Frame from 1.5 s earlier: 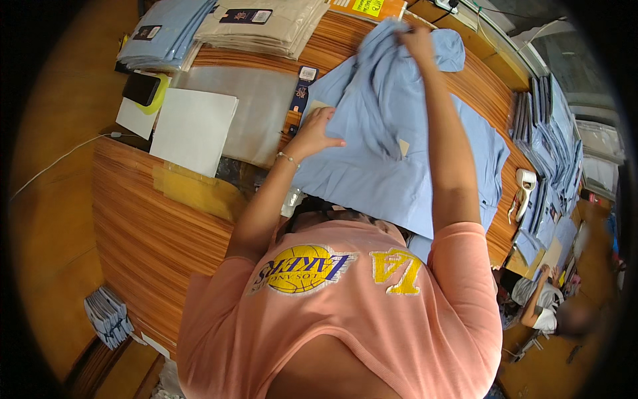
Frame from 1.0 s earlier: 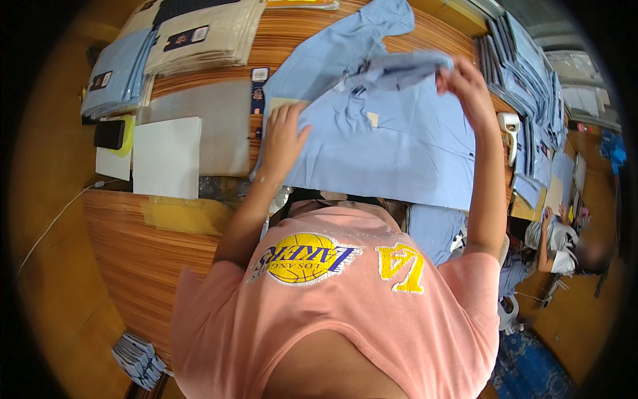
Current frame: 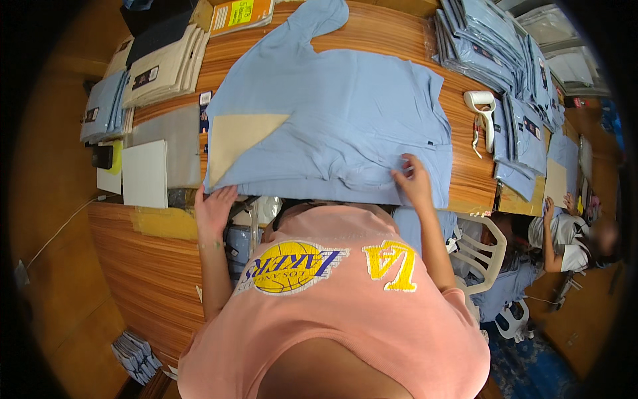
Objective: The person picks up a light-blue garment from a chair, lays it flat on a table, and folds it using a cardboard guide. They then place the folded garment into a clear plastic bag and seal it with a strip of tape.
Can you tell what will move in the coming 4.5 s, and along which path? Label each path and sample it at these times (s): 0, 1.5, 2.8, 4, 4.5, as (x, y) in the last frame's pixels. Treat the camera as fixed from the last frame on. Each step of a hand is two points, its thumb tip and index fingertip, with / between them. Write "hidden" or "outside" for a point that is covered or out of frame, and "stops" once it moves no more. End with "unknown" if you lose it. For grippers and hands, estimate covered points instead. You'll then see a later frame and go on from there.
light-blue garment with hang tag: (329, 125) (337, 158) (325, 145) (313, 150) (328, 152)
left hand: (202, 180)/(216, 176) (243, 173)/(240, 169) (326, 170)/(324, 148) (251, 135)/(252, 126) (250, 122)/(246, 102)
right hand: (399, 169)/(406, 155) (454, 187)/(454, 184) (323, 95)/(318, 82) (409, 149)/(413, 147) (444, 155)/(453, 150)

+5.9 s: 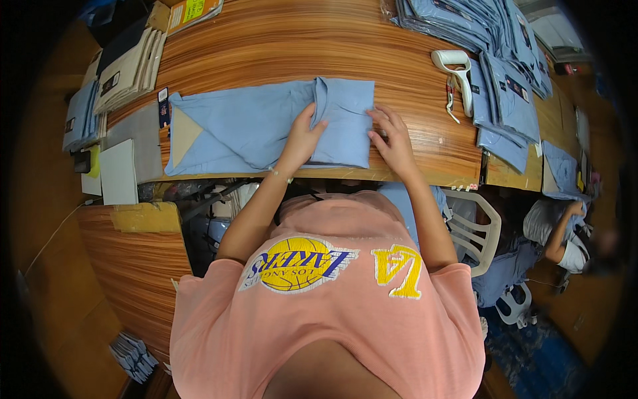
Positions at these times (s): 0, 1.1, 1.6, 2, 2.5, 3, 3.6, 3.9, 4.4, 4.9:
light-blue garment with hang tag: (269, 128) (258, 132) (250, 121) (243, 118) (238, 115) (238, 116) (242, 118) (238, 118) (224, 111) (260, 106)
cardboard folding guide: (183, 135) (183, 135) (213, 98) (212, 101) (212, 93) hidden hidden hidden hidden (280, 155)
left hand: (327, 121)/(322, 103) (366, 162)/(351, 128) (207, 124)/(215, 118) (213, 133)/(210, 127) (206, 132)/(205, 128) (194, 129)/(202, 125) (202, 126)/(198, 128) (211, 130)/(190, 131) (194, 120)/(187, 119) (231, 156)/(238, 154)
right hand: (373, 131)/(371, 112) (370, 102)/(348, 101) (264, 69)/(260, 60) (255, 77)/(259, 73) (234, 66)/(237, 69) (235, 70)/(232, 64) (236, 71)/(236, 63) (234, 67)/(239, 57) (234, 55)/(238, 49) (340, 164)/(331, 151)

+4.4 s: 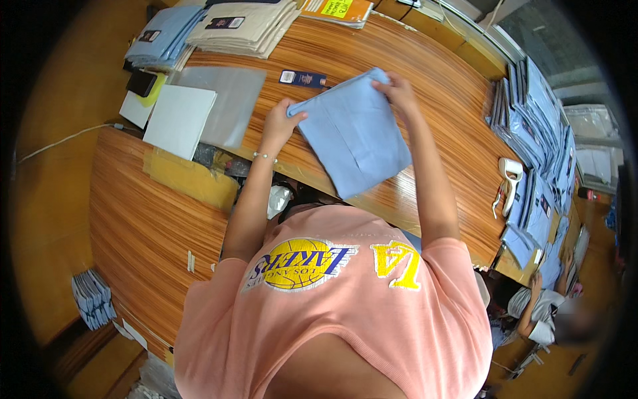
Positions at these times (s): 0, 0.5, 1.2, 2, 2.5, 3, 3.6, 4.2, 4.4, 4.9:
light-blue garment with hang tag: (354, 132) (405, 157) (390, 164) (387, 166) (391, 156) (395, 158) (395, 158) (383, 162) (382, 169) (388, 161)
left hand: (306, 116)/(297, 110) (338, 174)/(348, 177) (334, 180)/(333, 178) (331, 192)/(329, 178) (406, 187)/(403, 172) (387, 164)/(390, 160) (398, 187)/(396, 176) (362, 212)/(366, 206) (308, 130)/(311, 125) (231, 119)/(229, 120)
right hand: (373, 82)/(375, 78) (417, 222)/(418, 210) (394, 215)/(393, 216) (393, 225)/(398, 220) (413, 201)/(414, 197) (396, 174)/(399, 164) (408, 182)/(406, 176) (404, 168)/(418, 156) (420, 170)/(441, 157) (242, 131)/(243, 122)

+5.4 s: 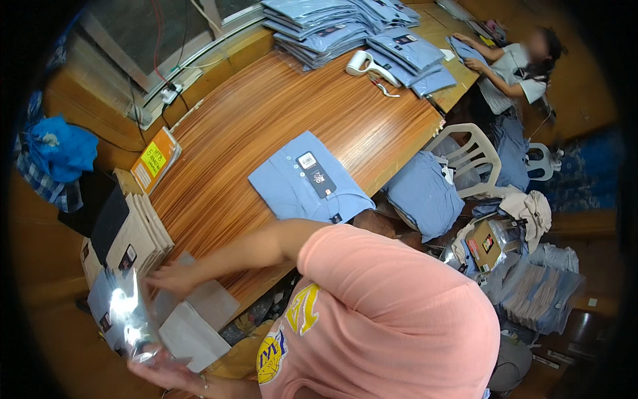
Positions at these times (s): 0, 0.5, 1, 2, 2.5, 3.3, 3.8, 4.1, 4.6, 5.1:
clear plastic bag: (135, 319) (223, 263) (244, 127) (249, 125) (250, 123) (252, 125) (251, 126) (254, 129) (253, 133) (283, 163)
left hand: (135, 363)/(132, 347) (200, 239)/(179, 221) (234, 166)/(252, 151) (227, 164)/(226, 156) (243, 174)/(240, 175) (259, 179)/(256, 175) (255, 176)/(253, 173) (259, 184)/(257, 184) (264, 194)/(261, 195) (291, 228)/(287, 225)
right hand: (177, 301)/(145, 279) (231, 234)/(209, 221) (270, 119)/(274, 122) (289, 130)/(284, 130) (296, 129)/(292, 132) (306, 135)/(304, 135) (305, 136)/(304, 137) (309, 136)/(313, 134) (317, 140)/(316, 141) (348, 175)/(343, 173)

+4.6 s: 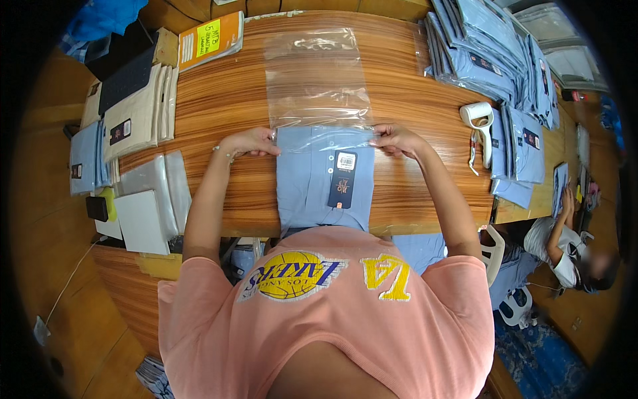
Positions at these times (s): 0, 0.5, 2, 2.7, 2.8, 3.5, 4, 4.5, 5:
light-blue garment with hang tag: (325, 180) (325, 180) (314, 182) (314, 130) (312, 134) (302, 132) (296, 137) stops
clear plastic bag: (317, 88) (323, 138) (314, 182) (315, 137) (314, 141) (303, 138) (298, 153) stops
left hand: (281, 155)/(279, 152) (283, 203)/(282, 196) (283, 237)/(277, 242) (289, 188)/(275, 148) (320, 194)/(322, 153) (293, 169)/(304, 160) (294, 204)/(297, 196) (304, 203)/(302, 188) (291, 228)/(288, 208)
right hand: (371, 144)/(369, 143) (369, 199)/(367, 191) (359, 230)/(362, 236) (357, 180)/(354, 172) (354, 181)/(349, 174) (334, 166)/(340, 145) (315, 188)/(304, 180) (309, 176)/(292, 165) (309, 178)/(301, 163)

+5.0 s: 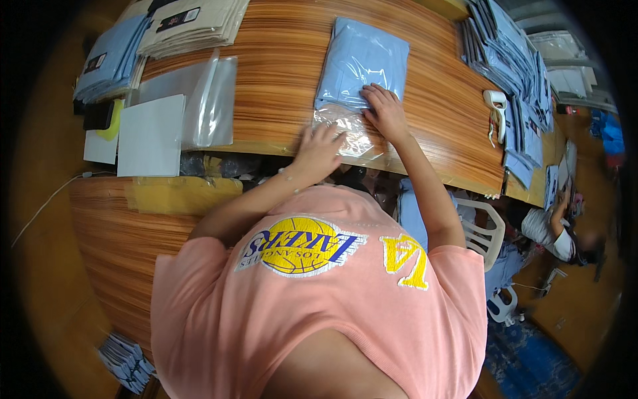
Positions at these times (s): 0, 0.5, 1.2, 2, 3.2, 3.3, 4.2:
left hand: (341, 155)/(341, 135) (305, 134)/(306, 131) (302, 130)/(308, 126) (301, 110)/(307, 106) (309, 126)/(312, 118) (309, 126)/(312, 118) (316, 70)/(312, 75)
right hand: (366, 110)/(364, 93) (308, 149)/(307, 142) (302, 142)/(304, 137) (403, 150)/(405, 140) (385, 144)/(389, 138) (385, 142)/(389, 138) (394, 98)/(389, 100)

